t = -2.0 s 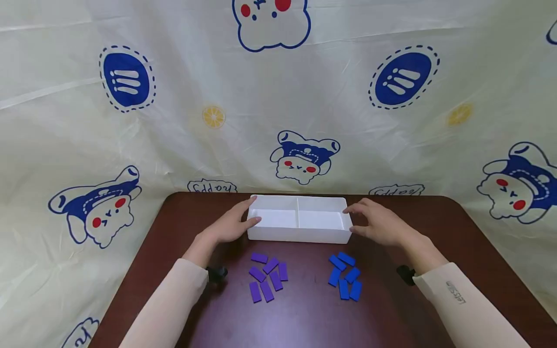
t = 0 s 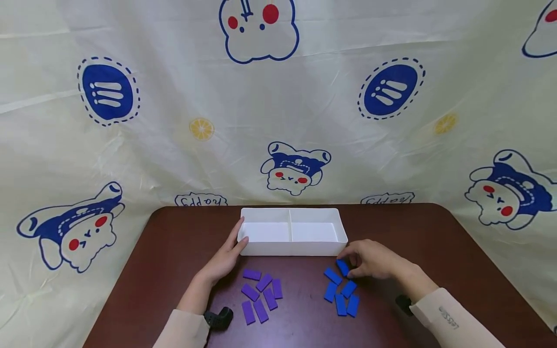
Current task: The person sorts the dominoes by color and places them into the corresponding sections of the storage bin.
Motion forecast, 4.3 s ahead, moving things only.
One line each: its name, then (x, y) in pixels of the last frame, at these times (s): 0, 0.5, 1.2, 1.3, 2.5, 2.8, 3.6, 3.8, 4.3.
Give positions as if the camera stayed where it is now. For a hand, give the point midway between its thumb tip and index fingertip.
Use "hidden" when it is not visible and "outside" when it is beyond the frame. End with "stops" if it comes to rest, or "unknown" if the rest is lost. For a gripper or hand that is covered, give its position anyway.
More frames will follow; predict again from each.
blue domino: (343, 267) (342, 254) (335, 228) (333, 226) (327, 230) stops
right hand: (350, 266) (349, 254) (343, 230) (341, 227) (335, 230) stops

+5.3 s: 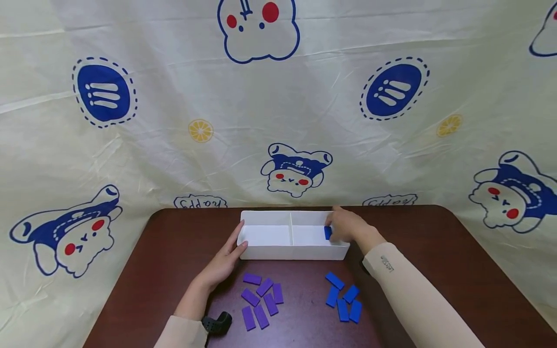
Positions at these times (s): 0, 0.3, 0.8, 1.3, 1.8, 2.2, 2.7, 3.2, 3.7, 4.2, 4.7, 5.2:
blue domino: (334, 280) (334, 280) (334, 280) (334, 280) (334, 280) (333, 279) (332, 277) (330, 276) (328, 251) (327, 230) (323, 227) (320, 231)
right hand: (337, 233) (337, 233) (338, 225) (345, 246) (342, 276) (343, 277) (341, 276) (339, 276) (336, 254) (334, 233) (331, 229) (327, 235)

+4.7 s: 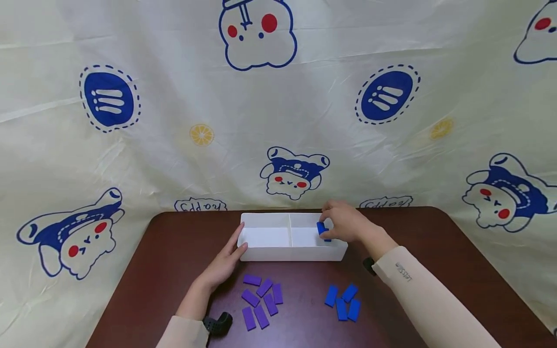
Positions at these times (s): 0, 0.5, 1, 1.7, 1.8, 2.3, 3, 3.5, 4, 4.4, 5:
blue domino: (331, 296) (331, 296) (331, 296) (331, 296) (331, 296) (331, 296) (331, 296) (330, 293) (329, 284) (327, 265) (318, 236)
right hand: (329, 230) (325, 236) (324, 233) (326, 228) (329, 226) (340, 237) (340, 285) (340, 295) (339, 284) (336, 265) (328, 238)

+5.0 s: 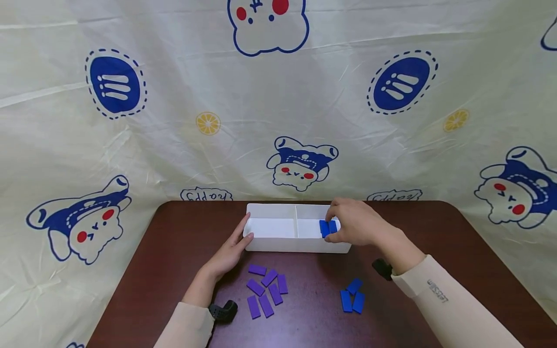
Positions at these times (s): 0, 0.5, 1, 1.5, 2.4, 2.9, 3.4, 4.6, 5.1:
blue domino: (325, 229) (321, 220) (317, 221) (314, 226) stops
right hand: (335, 231) (331, 223) (326, 223) (323, 227) (322, 227) (322, 218) (353, 233) (364, 281) (363, 282)

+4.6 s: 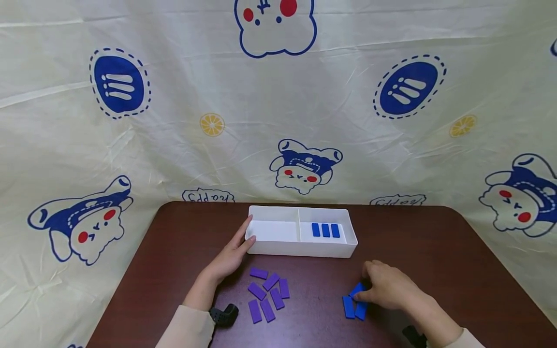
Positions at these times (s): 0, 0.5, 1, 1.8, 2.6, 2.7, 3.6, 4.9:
blue domino: (356, 290) (356, 289) (357, 288) (358, 287) (350, 265) (349, 260) (322, 224) (309, 223)
right hand: (367, 286) (366, 287) (363, 286) (366, 289) (359, 265) (357, 263) (329, 228) (317, 224)

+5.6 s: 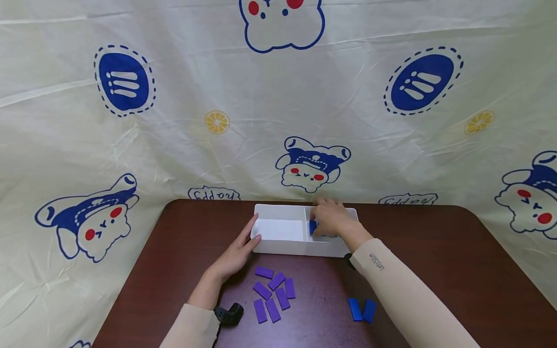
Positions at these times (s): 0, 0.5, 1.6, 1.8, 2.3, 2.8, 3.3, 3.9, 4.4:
blue domino: (355, 309) (355, 309) (355, 309) (355, 309) (355, 309) (354, 309) (354, 308) (349, 288) (338, 252)
right hand: (321, 227) (319, 228) (329, 222) (336, 223) (356, 247) (359, 307) (361, 310) (357, 286) (347, 253)

